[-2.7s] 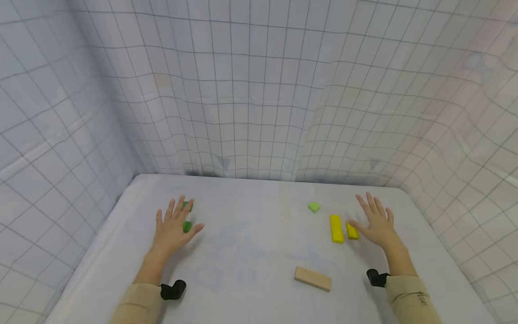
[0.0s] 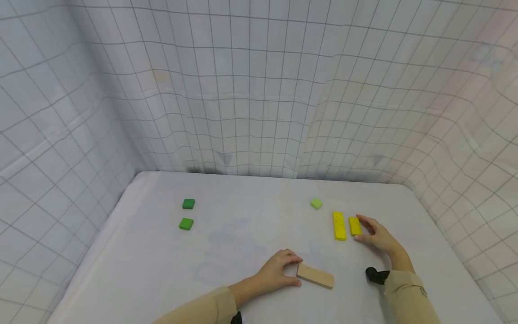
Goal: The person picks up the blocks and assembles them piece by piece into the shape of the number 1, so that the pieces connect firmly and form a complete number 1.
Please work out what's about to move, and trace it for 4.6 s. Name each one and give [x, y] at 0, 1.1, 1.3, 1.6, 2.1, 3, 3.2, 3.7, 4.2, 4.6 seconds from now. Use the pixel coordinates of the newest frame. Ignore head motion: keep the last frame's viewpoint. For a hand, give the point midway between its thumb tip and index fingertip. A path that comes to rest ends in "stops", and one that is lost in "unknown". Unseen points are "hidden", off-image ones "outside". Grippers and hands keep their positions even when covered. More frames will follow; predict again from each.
plain wooden rectangular block: [316, 275] [315, 275] [312, 271] [301, 264] [285, 262] [273, 261] stops
left hand: [295, 272] [295, 271] [291, 267] [281, 262] [266, 261] [254, 261] stops

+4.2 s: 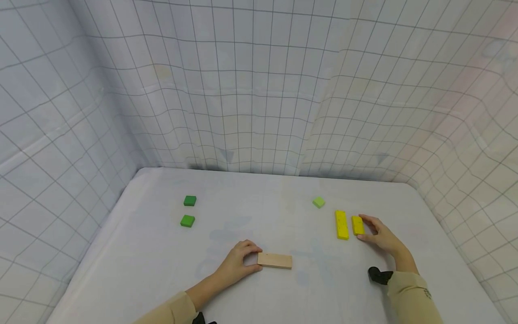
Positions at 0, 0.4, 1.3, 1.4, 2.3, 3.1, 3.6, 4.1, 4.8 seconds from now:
short yellow block: [359, 225] [358, 225] [330, 208] [324, 209] [288, 226] [278, 236] [277, 237] [275, 242] [276, 244]
right hand: [349, 225] [350, 223] [322, 208] [316, 209] [280, 226] [270, 236] [271, 233] [269, 238] [269, 239]

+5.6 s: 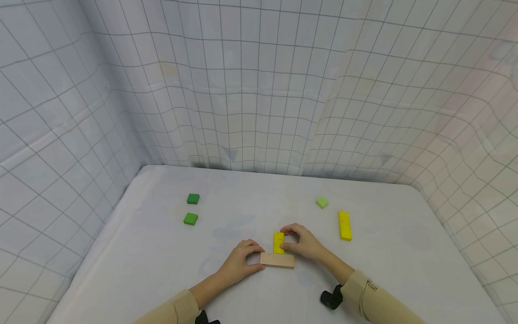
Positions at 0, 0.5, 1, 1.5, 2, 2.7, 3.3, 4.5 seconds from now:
right hand: [272, 238] [288, 218] [318, 213] [337, 219] [341, 222] [338, 225] [337, 225] [334, 220]

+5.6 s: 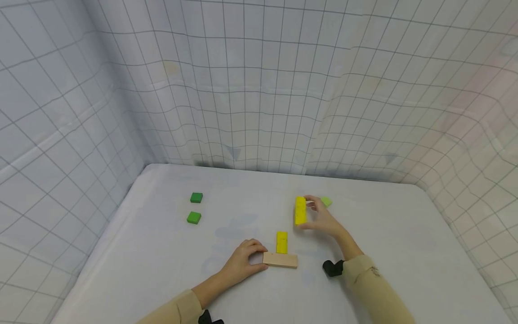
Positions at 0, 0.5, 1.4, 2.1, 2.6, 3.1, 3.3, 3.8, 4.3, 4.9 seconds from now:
long yellow block: [300, 211] [290, 213] [284, 217] stops
right hand: [292, 211] [282, 212] [276, 215] [277, 212] [276, 213] [276, 213] [276, 213] [289, 200] [314, 196] [319, 199]

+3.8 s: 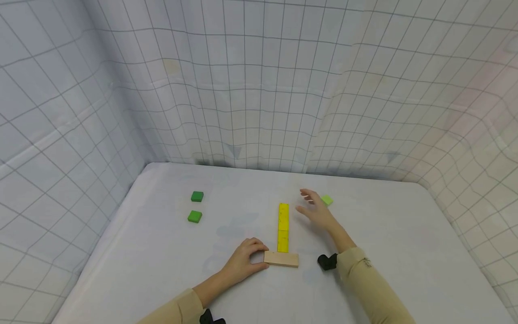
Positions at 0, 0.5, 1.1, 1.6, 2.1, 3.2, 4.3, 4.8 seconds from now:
small light green square block: [327, 200] [327, 200] [327, 200] [327, 200] [327, 200] [317, 194] [289, 196] [288, 196]
right hand: [290, 199] [315, 195] [320, 198] [318, 199] [318, 200] [308, 194] [280, 196] [279, 195]

